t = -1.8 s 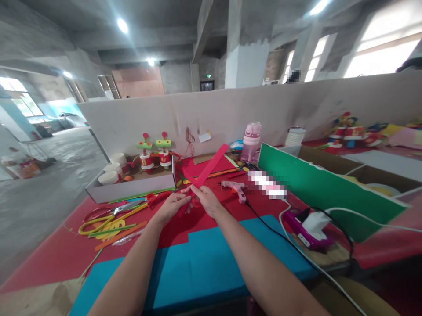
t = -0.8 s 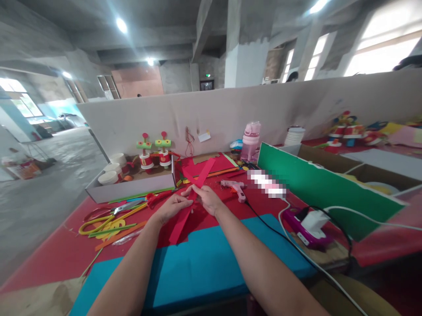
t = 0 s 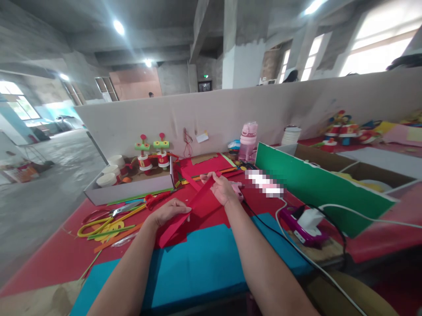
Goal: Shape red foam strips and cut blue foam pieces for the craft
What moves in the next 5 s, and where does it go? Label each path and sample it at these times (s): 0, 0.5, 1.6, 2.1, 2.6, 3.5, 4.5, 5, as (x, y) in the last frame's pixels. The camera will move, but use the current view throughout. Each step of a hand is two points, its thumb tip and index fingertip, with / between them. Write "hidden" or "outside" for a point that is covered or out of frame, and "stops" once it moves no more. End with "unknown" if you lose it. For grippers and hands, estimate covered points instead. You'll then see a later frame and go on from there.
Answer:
long red foam strip: (189, 209) (190, 209) (160, 185) (189, 188) (196, 181) (176, 188) (181, 195) (189, 191)
left hand: (191, 210)/(189, 221) (191, 212)/(188, 223) (160, 181)/(156, 189) (179, 189)/(180, 192) (167, 186)/(164, 189) (175, 186)/(175, 199) (185, 193)/(183, 194) (185, 194)/(186, 197)
right hand: (213, 170)/(210, 176) (218, 169)/(213, 176) (187, 190)/(190, 196) (191, 183)/(187, 185) (205, 173)/(202, 178) (197, 179)/(197, 184) (193, 183)/(194, 190) (188, 186)/(192, 196)

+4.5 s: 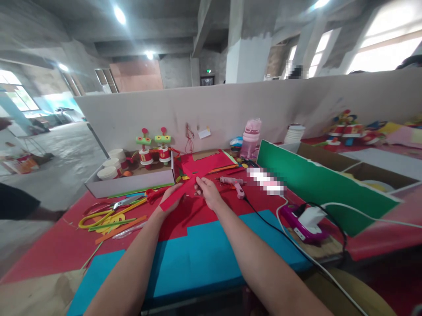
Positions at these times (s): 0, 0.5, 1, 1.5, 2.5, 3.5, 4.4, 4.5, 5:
long red foam strip: (183, 190) (190, 186) (187, 191) (188, 191) (195, 187) (192, 204) stops
left hand: (187, 188)/(184, 189) (186, 189)/(187, 192) (188, 197)/(184, 197) (190, 196)/(189, 196) (182, 204)/(179, 206) (148, 218)/(148, 216) (176, 215)/(179, 215) (178, 214)/(180, 216) (179, 216)/(178, 219)
right hand: (194, 178)/(196, 186) (189, 181)/(193, 191) (185, 186)/(190, 191) (185, 185)/(188, 190) (205, 173)/(207, 179) (176, 226)/(181, 204) (185, 213)/(183, 211) (186, 213)/(184, 210) (194, 211)/(193, 211)

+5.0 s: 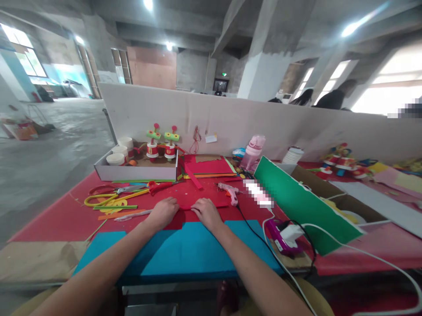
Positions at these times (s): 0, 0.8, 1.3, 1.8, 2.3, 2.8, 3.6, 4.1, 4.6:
long red foam strip: (189, 204) (190, 205) (191, 205) (191, 205) (191, 203) (184, 170) (200, 183) (191, 185) (194, 182)
left hand: (177, 210)/(175, 213) (179, 208)/(179, 212) (179, 205)/(176, 208) (180, 205)/(182, 208) (179, 207)/(183, 206) (180, 174)/(181, 176) (189, 181)/(190, 186) unknown
right hand: (191, 209)/(190, 209) (200, 208)/(199, 210) (201, 207)/(204, 208) (199, 208)/(200, 209) (196, 211)/(197, 208) (190, 180)/(189, 183) (197, 182)/(197, 185) (189, 186)/(189, 189) (192, 183)/(192, 188)

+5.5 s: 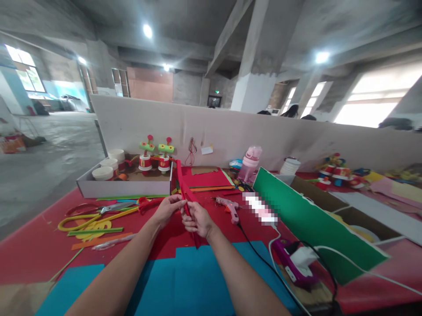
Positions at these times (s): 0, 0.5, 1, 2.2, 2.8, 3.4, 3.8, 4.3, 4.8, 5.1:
long red foam strip: (187, 204) (184, 207) (185, 202) (186, 206) (188, 206) (201, 217) (206, 224) (211, 229) stops
left hand: (186, 201)/(184, 204) (184, 201)/(182, 204) (186, 201)/(184, 202) (180, 205)/(182, 202) (179, 203)/(182, 200) (178, 205)/(179, 206) (182, 201)/(180, 201) (184, 200)/(179, 192) (186, 201)/(183, 201) (185, 200)/(183, 203)
right hand: (186, 203)/(182, 212) (183, 207)/(182, 214) (187, 208)/(186, 215) (184, 211)/(184, 199) (189, 208)/(187, 207) (184, 209)/(186, 210) (187, 205)/(189, 209) (185, 205)/(186, 205) (185, 205)/(184, 207) (184, 205)/(184, 208)

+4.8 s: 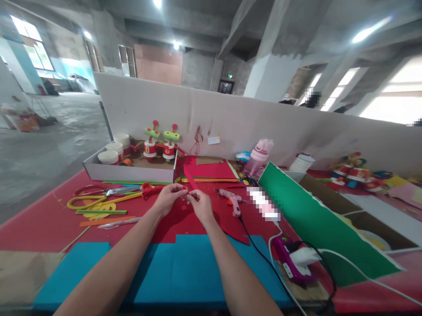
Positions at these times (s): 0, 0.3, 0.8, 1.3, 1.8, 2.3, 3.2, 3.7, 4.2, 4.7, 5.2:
long red foam strip: (214, 221) (213, 222) (213, 221) (210, 219) (205, 214) (204, 213) (205, 215) (201, 216) (200, 212) (197, 209) (197, 208)
left hand: (188, 191)/(186, 191) (188, 190)/(185, 192) (188, 189)/(187, 192) (184, 188)/(183, 192) (181, 186)/(181, 188) (180, 183)/(178, 186) (186, 189)/(183, 193) (181, 187)/(179, 190) (187, 192)/(183, 196) (184, 188)/(180, 193) (188, 192)/(184, 196)

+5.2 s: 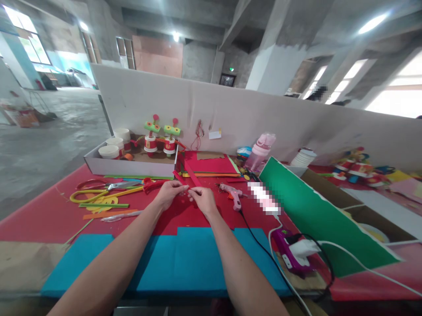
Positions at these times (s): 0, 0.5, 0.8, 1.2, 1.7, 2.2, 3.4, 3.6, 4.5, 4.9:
long red foam strip: (198, 202) (196, 200) (196, 198) (193, 196) (193, 195) (193, 194) (191, 192) (188, 189) stops
left hand: (189, 186)/(185, 190) (176, 177)/(173, 180) (176, 175)/(176, 178) (186, 183)/(183, 186) (185, 181)/(183, 185) (191, 187)/(187, 191) (188, 186)/(186, 190) (186, 183)/(183, 187) (189, 187)/(186, 191) (189, 187)/(185, 191)

